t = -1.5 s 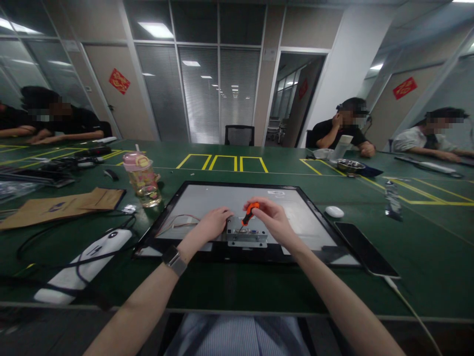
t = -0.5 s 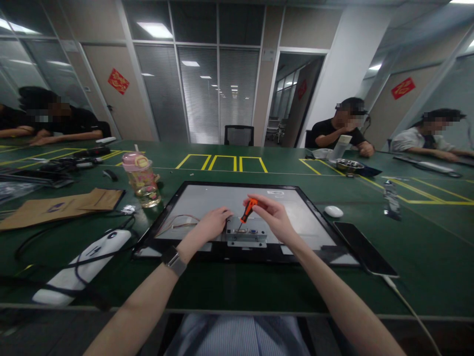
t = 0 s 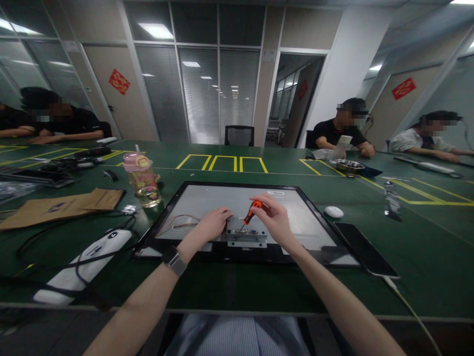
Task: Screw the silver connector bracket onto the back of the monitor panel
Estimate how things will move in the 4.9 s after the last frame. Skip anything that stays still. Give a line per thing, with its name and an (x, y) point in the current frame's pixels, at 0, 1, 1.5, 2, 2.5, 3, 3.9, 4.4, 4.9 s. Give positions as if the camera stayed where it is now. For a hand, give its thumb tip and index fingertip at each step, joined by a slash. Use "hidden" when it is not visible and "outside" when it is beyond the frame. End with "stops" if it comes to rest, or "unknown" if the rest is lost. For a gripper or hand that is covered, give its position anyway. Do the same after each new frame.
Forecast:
right hand: (253, 207)/(248, 199) (250, 210)/(250, 208) (254, 208)/(247, 209) (255, 210)/(248, 209) (255, 207)/(247, 204) (254, 206)/(248, 201) (251, 210)/(249, 202) (257, 205)/(248, 200) (254, 207)/(245, 205)

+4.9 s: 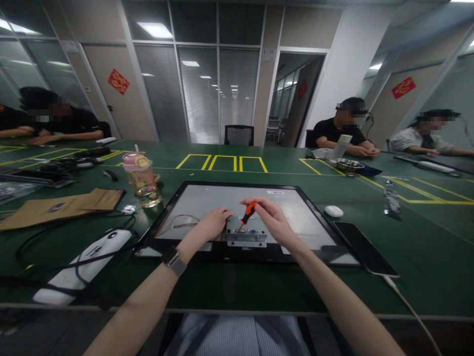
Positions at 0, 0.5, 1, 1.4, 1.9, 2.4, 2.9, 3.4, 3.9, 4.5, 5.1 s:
orange and black screwdriver: (247, 216) (247, 213) (248, 215) (246, 213) (247, 215) (260, 208) (264, 209) (263, 211) (264, 211) (266, 210) (262, 210)
right hand: (254, 207)/(245, 205) (255, 205)/(245, 198) (253, 208)/(246, 195) (252, 210)/(245, 195) (251, 211)/(245, 197) (260, 202)/(263, 184) (260, 201)/(262, 189) (266, 196)/(262, 196) (270, 193)/(264, 197) (271, 192)/(263, 193) (266, 204)/(257, 195)

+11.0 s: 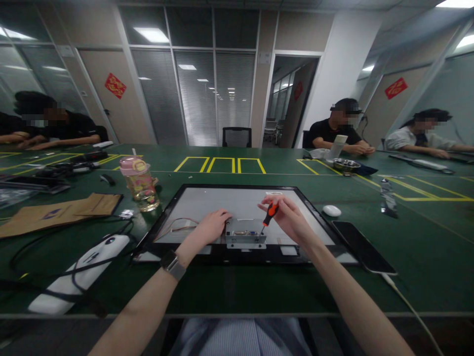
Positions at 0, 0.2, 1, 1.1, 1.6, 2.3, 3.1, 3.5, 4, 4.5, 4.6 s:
right hand: (278, 201)/(274, 206) (277, 201)/(270, 200) (272, 203)/(268, 200) (275, 202)/(268, 196) (274, 203)/(265, 193) (271, 206)/(267, 197) (273, 204)/(266, 197) (278, 201)/(270, 200) (279, 200)/(272, 201) (279, 202)/(276, 210) (279, 203)/(274, 207)

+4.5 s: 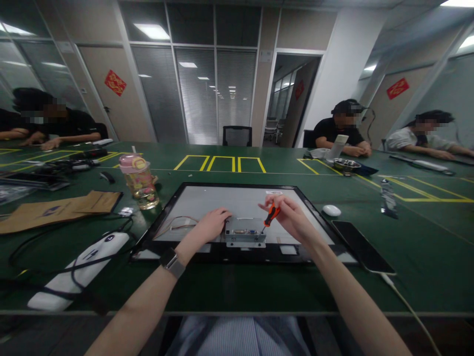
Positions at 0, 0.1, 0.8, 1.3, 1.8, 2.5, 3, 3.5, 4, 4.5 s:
right hand: (279, 201)/(276, 209) (279, 202)/(274, 206) (275, 201)/(269, 203) (276, 203)/(269, 203) (271, 202)/(266, 198) (276, 200)/(266, 194) (274, 199)/(270, 196) (275, 200)/(267, 196) stops

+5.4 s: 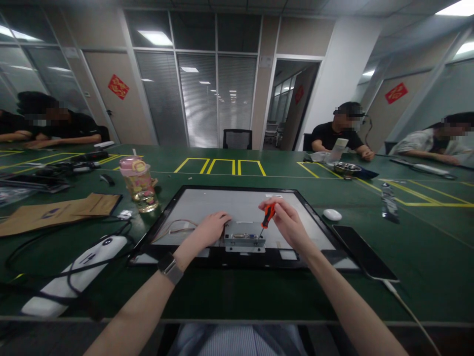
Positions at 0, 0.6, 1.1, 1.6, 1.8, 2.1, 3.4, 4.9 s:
left hand: (222, 224)/(232, 220) (222, 224)/(231, 219) (223, 224)/(232, 219) (217, 220)/(220, 219) (219, 220)/(221, 219) (222, 222)/(224, 220) stops

